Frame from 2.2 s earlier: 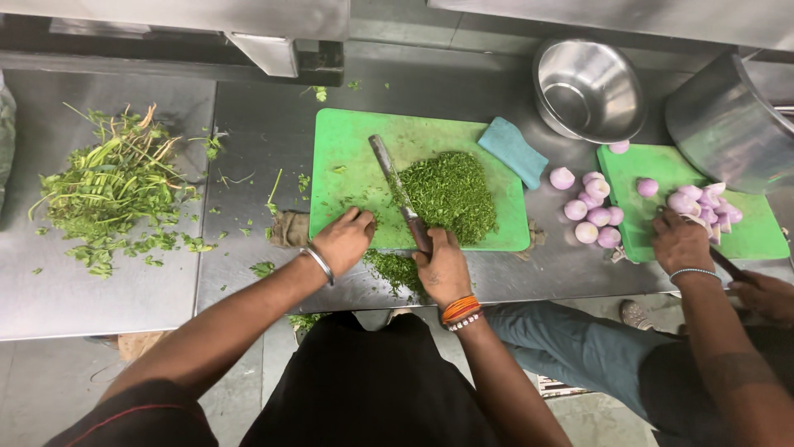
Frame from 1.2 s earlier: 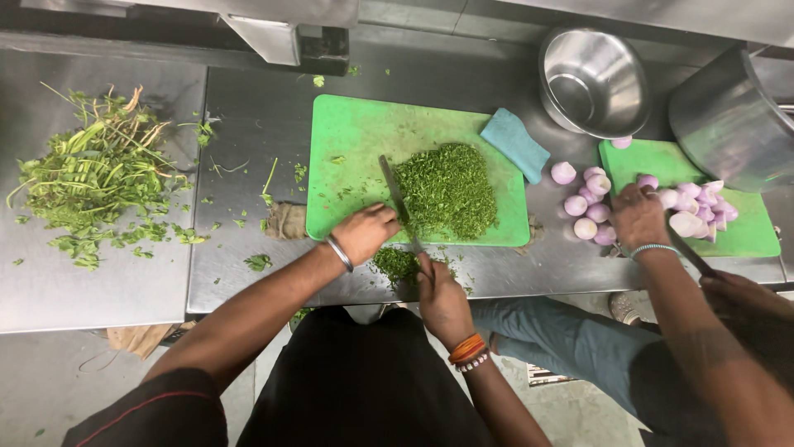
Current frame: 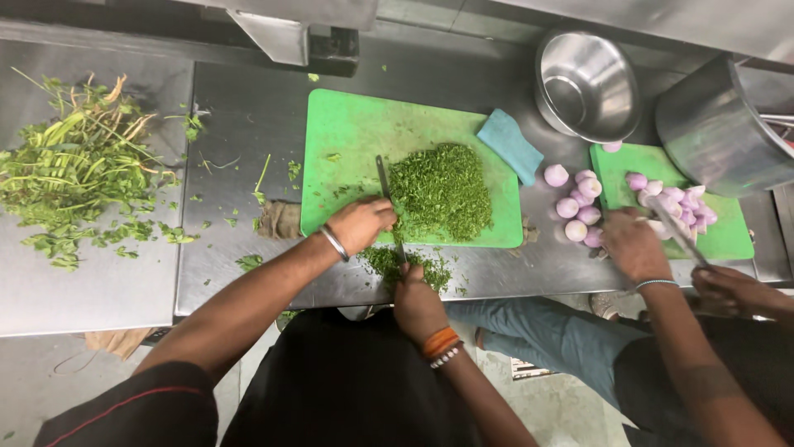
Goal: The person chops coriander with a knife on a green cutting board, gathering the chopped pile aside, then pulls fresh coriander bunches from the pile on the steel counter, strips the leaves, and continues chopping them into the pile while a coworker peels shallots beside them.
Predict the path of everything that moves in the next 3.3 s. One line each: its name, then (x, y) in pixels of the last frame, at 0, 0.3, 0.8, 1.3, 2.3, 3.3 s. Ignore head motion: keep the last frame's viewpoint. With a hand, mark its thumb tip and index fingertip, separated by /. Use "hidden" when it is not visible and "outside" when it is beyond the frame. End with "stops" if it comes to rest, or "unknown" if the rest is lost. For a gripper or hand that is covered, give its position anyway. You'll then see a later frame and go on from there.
long knife with wooden handle: (393, 221) (393, 224) (388, 225) (383, 222) (374, 219) (486, 239)
left hand: (385, 228)/(390, 225) (376, 238)/(389, 231) (375, 227)/(387, 225) (373, 235)/(381, 230) (367, 224)/(372, 225) (462, 188)/(416, 155)
right hand: (404, 279)/(416, 276) (403, 282)/(417, 276) (403, 285)/(413, 279) (394, 282)/(408, 279) (389, 275)/(400, 276) (480, 300)/(477, 291)

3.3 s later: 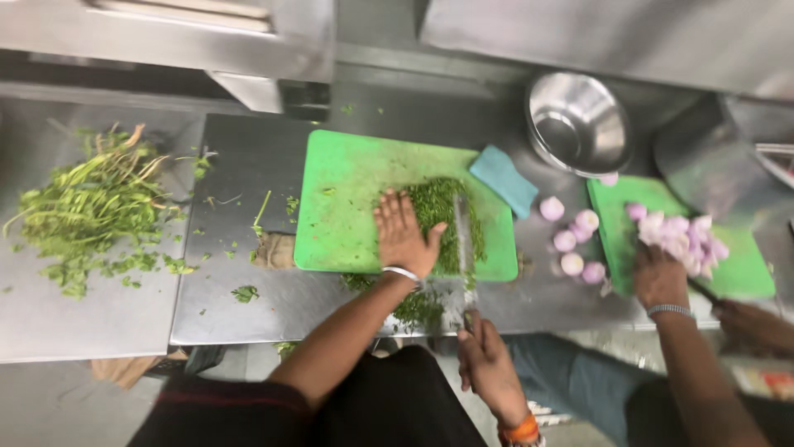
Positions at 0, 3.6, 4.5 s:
long knife with wooden handle: (468, 271) (391, 270) (397, 265)
left hand: (445, 220)/(400, 189) (251, 265)/(250, 256) (253, 284)/(249, 280)
right hand: (462, 334)/(460, 325) (419, 316)/(422, 297) (436, 317)/(435, 296)

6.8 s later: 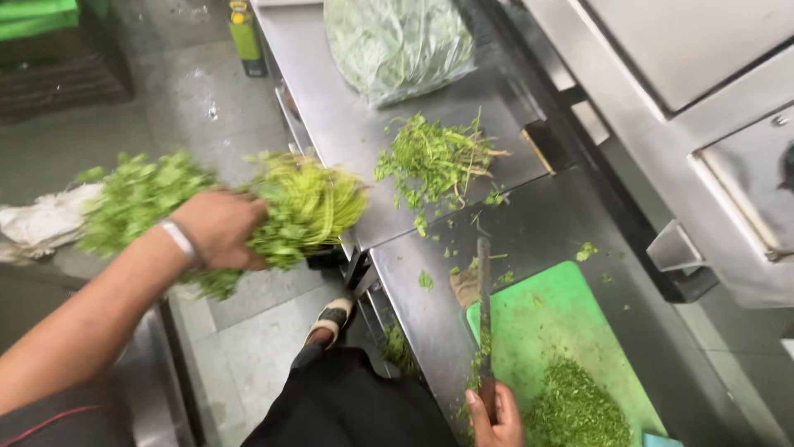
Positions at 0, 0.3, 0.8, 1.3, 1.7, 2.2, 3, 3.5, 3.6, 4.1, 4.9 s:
long knife with wooden handle: (485, 330) (512, 322) (479, 317) (454, 269) (431, 247) (428, 237) (419, 245) (421, 249) (422, 256) (427, 265) (509, 292)
leafy coriander bunch: (223, 217) (391, 197) (402, 205) (396, 202) (394, 199) (395, 198) (370, 184) (370, 183) (370, 179) (368, 147) (339, 119)
left hand: (261, 267)/(255, 222) (386, 250)/(404, 208) (411, 263)/(434, 221) (394, 257)/(427, 198) (386, 253)/(413, 206) (394, 243)/(402, 211) (392, 242)/(402, 213) (389, 228)/(399, 205) (390, 222)/(399, 201) (407, 167)/(400, 137) (350, 103)/(355, 92)
right hand: (471, 391)/(481, 378) (479, 364)/(492, 350) (453, 379)/(465, 374) (433, 332)/(439, 335) (418, 305)/(431, 308) (414, 303)/(426, 306) (412, 286)/(423, 286) (407, 295)/(419, 294) (406, 304)/(419, 302) (419, 329)/(433, 325) (457, 287)/(483, 283)

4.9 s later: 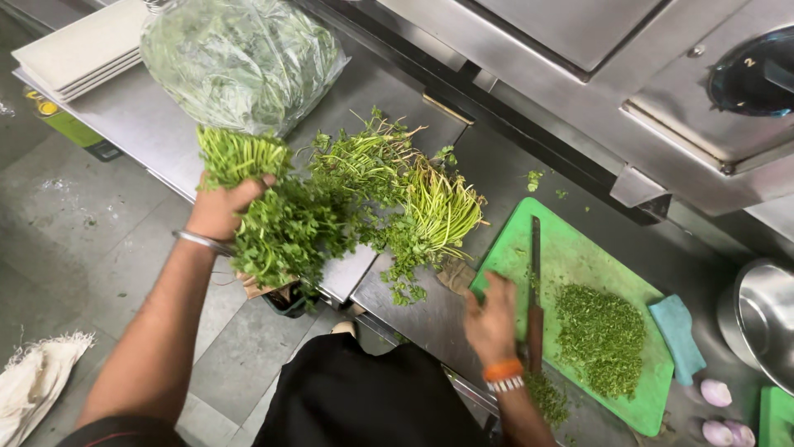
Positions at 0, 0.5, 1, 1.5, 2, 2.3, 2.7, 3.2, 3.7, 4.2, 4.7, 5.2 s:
leafy coriander bunch: (267, 205) (303, 213) (381, 206) (402, 207) (407, 217) (424, 214) (409, 172) (432, 160) (429, 152) (417, 141) (420, 157) (418, 145)
bundle of cut coriander stems: (437, 211) (415, 170) (377, 184) stops
left hand: (270, 183)/(266, 166) (300, 199)/(299, 184) (404, 231)/(402, 204) (436, 197)/(415, 180) (420, 220)/(406, 211) (429, 231)/(430, 202) (378, 151)/(405, 146) (342, 124)/(357, 137) (344, 110)/(335, 120) (311, 83)/(296, 100) (330, 93)/(325, 105) (347, 98)/(322, 107)
right hand: (467, 292)/(486, 273) (395, 213)/(397, 191) (382, 248)/(409, 181) (430, 204)/(424, 190) (420, 193)/(426, 192) (420, 204)/(444, 197) (397, 172)/(397, 144) (393, 164)/(369, 109) (393, 153)/(363, 86) (396, 143)/(367, 74) (392, 145)/(355, 77) (399, 144)/(371, 69)

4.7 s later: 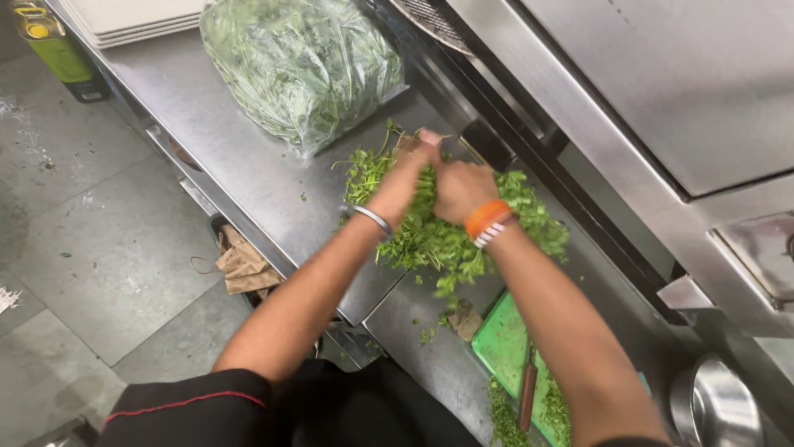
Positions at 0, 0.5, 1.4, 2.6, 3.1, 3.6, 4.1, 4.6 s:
leafy coriander bunch: (484, 217) (484, 204) (486, 218) (503, 340) (508, 345) (496, 336) (494, 342) (522, 325)
left hand: (423, 139)/(394, 138) (435, 147)/(391, 139) (396, 119)/(365, 121) (417, 280)/(414, 264) (496, 328)/(480, 279) (512, 307)/(499, 285) (431, 198)/(440, 164) (518, 327)/(527, 311)
right hand: (458, 197)/(442, 126) (466, 198)/(458, 122) (459, 211)/(470, 139) (506, 347)/(558, 299) (553, 332)/(538, 301) (528, 305)/(500, 286) (540, 302)/(508, 278) (556, 339)/(515, 309)

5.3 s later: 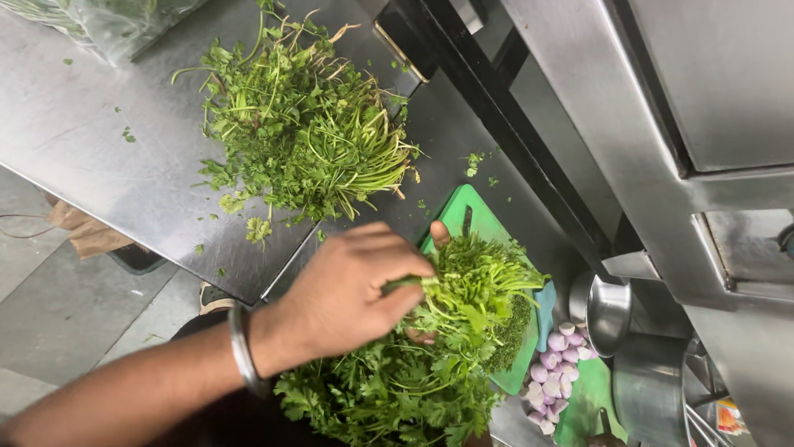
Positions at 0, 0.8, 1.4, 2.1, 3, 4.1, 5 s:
leafy coriander bunch: (428, 341) (444, 340) (401, 281) (394, 287) (364, 258) (448, 315) (456, 326)
left hand: (413, 283)/(418, 281) (448, 379)/(469, 342) (339, 211)/(315, 175) (375, 295)/(343, 228) (403, 216)/(405, 206) (479, 308)/(477, 287) (481, 308)/(472, 295)
right hand: (479, 380)/(432, 334) (474, 374)/(430, 318) (419, 244)/(408, 245) (411, 273)/(419, 207) (404, 238)/(413, 193) (468, 291)/(457, 273) (476, 304)/(484, 276)

